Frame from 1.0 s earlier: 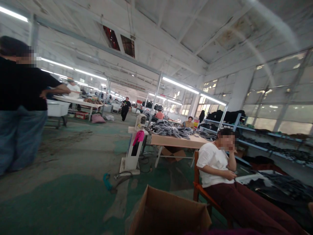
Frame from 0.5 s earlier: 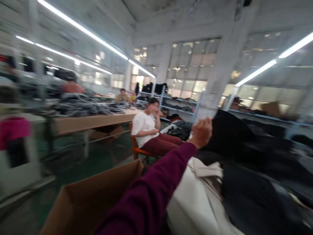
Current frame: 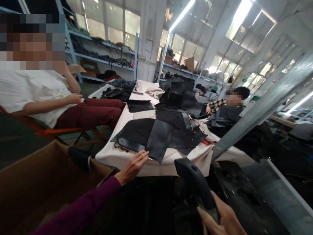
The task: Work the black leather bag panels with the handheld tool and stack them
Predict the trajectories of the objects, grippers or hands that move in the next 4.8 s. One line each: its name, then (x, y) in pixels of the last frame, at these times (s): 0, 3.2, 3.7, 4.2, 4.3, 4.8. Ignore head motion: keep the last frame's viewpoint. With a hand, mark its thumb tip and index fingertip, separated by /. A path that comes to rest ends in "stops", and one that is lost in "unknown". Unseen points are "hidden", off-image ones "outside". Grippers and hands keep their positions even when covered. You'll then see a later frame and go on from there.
black handheld vacuum nozzle tool: (197, 183) (183, 143) (177, 139) (191, 157) (188, 159) (197, 169)
black leather bag panel with zipper: (143, 137) (136, 169) (139, 168) (139, 162) (143, 162) (148, 168)
left hand: (144, 162)/(151, 159) (161, 135)/(166, 136) (156, 131)/(161, 133) (126, 140)/(121, 145) (126, 141)/(123, 146) (162, 140)/(167, 135)
right hand: (199, 208)/(199, 209) (182, 161)/(184, 162) (176, 155)/(179, 156) (192, 171)/(192, 175) (188, 174)/(191, 179) (197, 184)/(197, 187)

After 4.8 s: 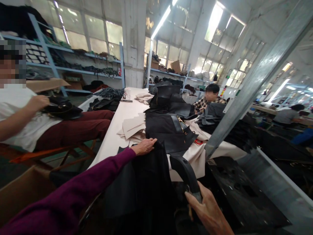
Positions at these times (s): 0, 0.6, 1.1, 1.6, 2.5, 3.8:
black handheld vacuum nozzle tool: (186, 174) (194, 184) (183, 171) (179, 178) (191, 193) (207, 192)
black leather bag panel with zipper: (139, 180) (157, 188) (149, 205) (145, 218) (132, 155) (139, 189)
left hand: (152, 147)/(157, 141) (165, 155)/(163, 156) (158, 169)/(160, 168) (158, 179)/(161, 177) (133, 181)/(144, 175) (152, 147)/(155, 149)
right hand: (187, 190)/(187, 193) (196, 201)/(198, 203) (186, 190)/(186, 190) (179, 199)/(181, 197) (195, 219)/(197, 222) (207, 228)/(206, 224)

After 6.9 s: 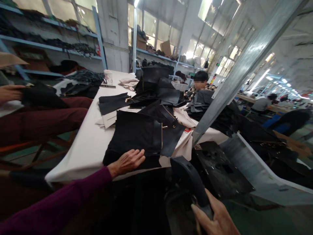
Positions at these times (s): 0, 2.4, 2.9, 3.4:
black handheld vacuum nozzle tool: (191, 181) (136, 155) (150, 145) (135, 136)
black leather bag panel with zipper: (137, 136) (110, 133) stops
left hand: (141, 158)/(143, 159) (118, 152)/(122, 153) (116, 127)/(117, 125) (115, 112)/(117, 116)
right hand: (192, 204)/(192, 203) (142, 169)/(137, 167) (148, 158)/(149, 159) (137, 149)/(136, 148)

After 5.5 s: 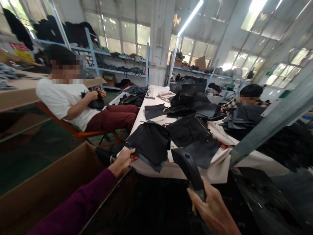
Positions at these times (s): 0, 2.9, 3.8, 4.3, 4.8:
black handheld vacuum nozzle tool: (189, 169) hidden (211, 166) (192, 166) (155, 157)
black leather bag panel with zipper: (149, 144) (137, 187) (153, 148) (151, 151) (135, 172)
left hand: (136, 150)/(133, 150) (136, 166)/(144, 150) (142, 133)/(142, 132) (143, 140)/(143, 139) (133, 149)/(136, 133)

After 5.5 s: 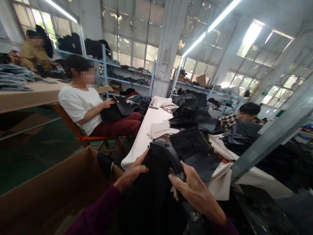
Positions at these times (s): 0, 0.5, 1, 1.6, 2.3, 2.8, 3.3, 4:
black handheld vacuum nozzle tool: (169, 157) (195, 154) (212, 172) (204, 178) (191, 151) (196, 166) (198, 166) (200, 176)
black leather bag panel with zipper: (149, 186) (149, 171) (156, 162) (162, 170) (162, 166) (163, 170) (169, 175) (175, 203)
left hand: (147, 170)/(152, 149) (150, 147)/(156, 135) (151, 148)/(155, 143) (170, 153)/(169, 148) (174, 152)/(171, 147) (175, 153)/(175, 148) (174, 154)/(174, 157) (171, 183)/(173, 180)
right hand: (173, 175)/(173, 173) (196, 171)/(198, 174) (214, 190)/(215, 194) (205, 193)/(207, 198) (188, 156)/(189, 159) (195, 176)/(197, 179) (197, 177)/(199, 180) (200, 193)/(202, 197)

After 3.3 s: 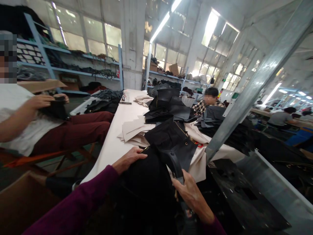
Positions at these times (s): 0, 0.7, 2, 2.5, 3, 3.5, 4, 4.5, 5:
black handheld vacuum nozzle tool: (174, 164) (174, 181) (194, 218) (174, 229) outside outside outside outside outside
black leather bag panel with zipper: (144, 183) (150, 221) (139, 214) (130, 229) (129, 234) outside outside outside outside
left hand: (148, 157)/(148, 159) (143, 198)/(146, 192) (134, 228)/outside outside outside outside outside outside outside
right hand: (173, 177)/(175, 180) (175, 204)/(178, 207) outside outside outside outside outside outside outside

